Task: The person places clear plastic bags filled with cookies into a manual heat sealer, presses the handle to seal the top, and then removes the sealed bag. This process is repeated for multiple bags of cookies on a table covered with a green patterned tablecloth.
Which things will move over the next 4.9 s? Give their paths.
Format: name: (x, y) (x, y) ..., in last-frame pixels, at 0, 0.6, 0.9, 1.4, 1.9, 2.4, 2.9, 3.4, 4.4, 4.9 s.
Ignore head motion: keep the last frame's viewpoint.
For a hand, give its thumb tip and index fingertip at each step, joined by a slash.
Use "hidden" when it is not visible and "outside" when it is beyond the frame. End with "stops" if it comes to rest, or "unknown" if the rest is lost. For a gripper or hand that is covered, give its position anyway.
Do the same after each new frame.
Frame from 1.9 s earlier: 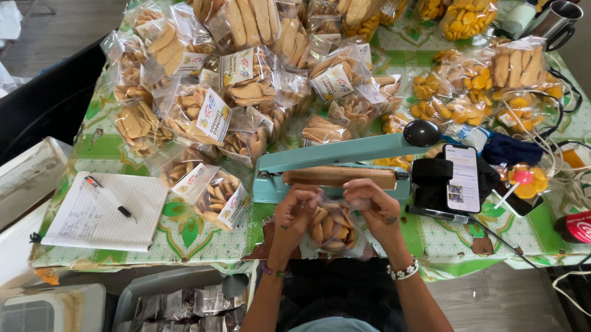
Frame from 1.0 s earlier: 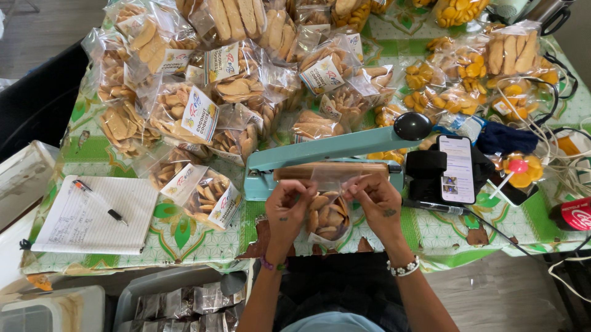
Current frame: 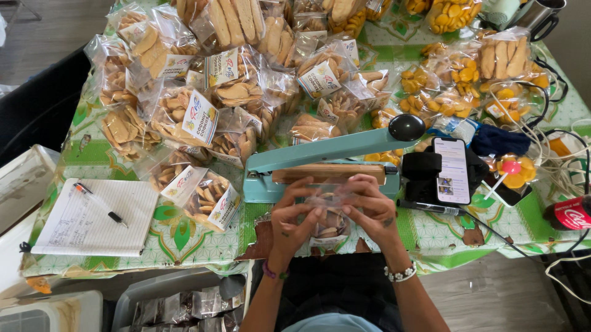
left hand: (318, 211)/(320, 209) (317, 207)/(313, 210) (316, 205)/(305, 214) (319, 210)/(300, 185) (333, 211)/(331, 204) (323, 210)/(314, 186) (318, 210)/(305, 196) (322, 211)/(327, 204) (320, 207)/(303, 187) (327, 213)/(326, 206)
right hand: (342, 211)/(341, 203) (339, 207)/(344, 204) (341, 207)/(352, 195) (347, 208)/(359, 187) (340, 217)/(337, 209) (344, 210)/(357, 174) (336, 207)/(340, 196) stops

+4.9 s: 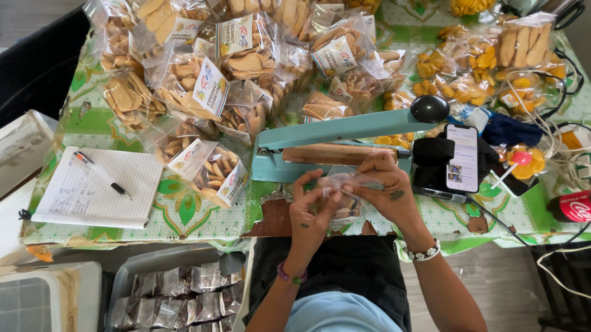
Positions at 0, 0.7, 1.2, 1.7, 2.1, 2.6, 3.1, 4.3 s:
small clear bag of coconut cookies: (341, 200) (345, 199) (344, 202) (394, 220) (369, 190) (355, 187) stops
teal manual heat sealer: (333, 146) (333, 146) (333, 146) (333, 146) (333, 146) (333, 146) (346, 151) (337, 156)
left hand: (337, 197)/(336, 191) (340, 194)/(322, 161) (342, 202)/(324, 160) (361, 207)/(401, 208) (339, 176)/(382, 176) (327, 173)/(370, 171) (326, 175)/(373, 174) (319, 170)/(369, 172)
right hand: (346, 192)/(350, 180) (361, 195)/(359, 164) (350, 199)/(352, 188) (406, 187)/(405, 177) (377, 149)/(372, 144) (354, 154)/(363, 123) (423, 87)/(395, 88) (403, 128)/(401, 134)

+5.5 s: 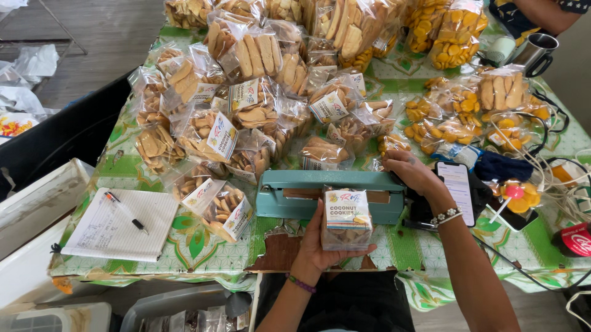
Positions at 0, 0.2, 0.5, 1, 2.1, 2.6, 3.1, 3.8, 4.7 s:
small clear bag of coconut cookies: (346, 219) (346, 220) (345, 221) (345, 221) (352, 258) (335, 239) (334, 225) (428, 47) (352, 73)
labeled clear bag of coconut cookies: (334, 99) (334, 99) (334, 99) (334, 99) (334, 99) (334, 99) (334, 99) (334, 99) (316, 114)
left hand: (317, 200)/(357, 201) (317, 201)/(356, 201) (316, 201)/(355, 202) (316, 201)/(355, 202) (332, 255)/(349, 220) (325, 233)/(323, 227) (344, 260)/(318, 208) (446, 46)/(425, 23) (335, 105)/(333, 81)
right hand: (385, 163)/(387, 170) (385, 163)/(387, 170) (386, 164)/(387, 170) (384, 164)/(385, 170) (358, 231)/(359, 224) (340, 232)/(347, 226) (349, 233)/(353, 206) (473, 24)/(463, 22) (353, 74)/(358, 56)

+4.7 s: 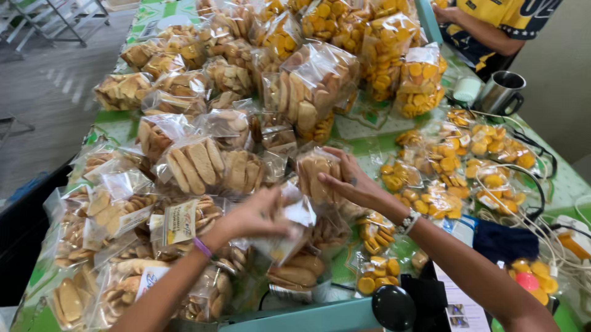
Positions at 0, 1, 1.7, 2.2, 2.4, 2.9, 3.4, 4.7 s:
large clear bag of long biscuits: (310, 85) (263, 53) (273, 16) (338, 66) (355, 83) (347, 99) (355, 116) (318, 121)
labeled clear bag of ladyfinger biscuits: hidden (324, 74) (386, 10) (382, 125) (377, 133) (371, 131) (382, 139) (357, 114)
left hand: (302, 238)/(298, 189) (287, 71)/(220, 35) (292, 17)/outside (352, 87)/(318, 40) (349, 114)/(349, 55) (345, 129)/(328, 65) (340, 147)/(339, 79) (328, 124)/(284, 78)
right hand: (320, 178)/(324, 149) (328, 97)/(349, 50) (401, 28)/(421, 7) (398, 133)/(408, 111) (389, 156)/(398, 119) (381, 161)/(391, 120) (376, 156)/(389, 110) (348, 133)/(374, 103)

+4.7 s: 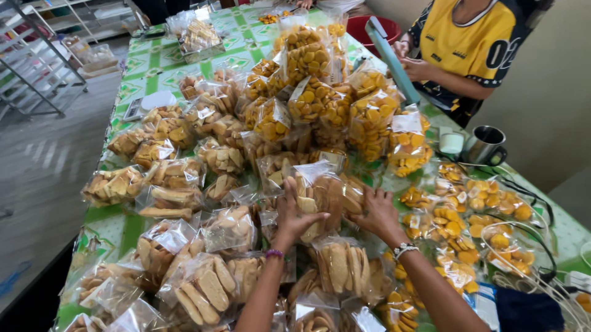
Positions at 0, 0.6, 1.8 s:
large clear bag of long biscuits: (314, 198) (296, 214) (423, 331)
labeled clear bag of ladyfinger biscuits: (353, 198) (387, 218) (477, 247)
left hand: (328, 216)/(280, 176) (314, 230)/(279, 192) (459, 325)/(407, 316)
right hand: (347, 218)/(367, 185) (391, 238)/(412, 218) (475, 275)/(505, 222)

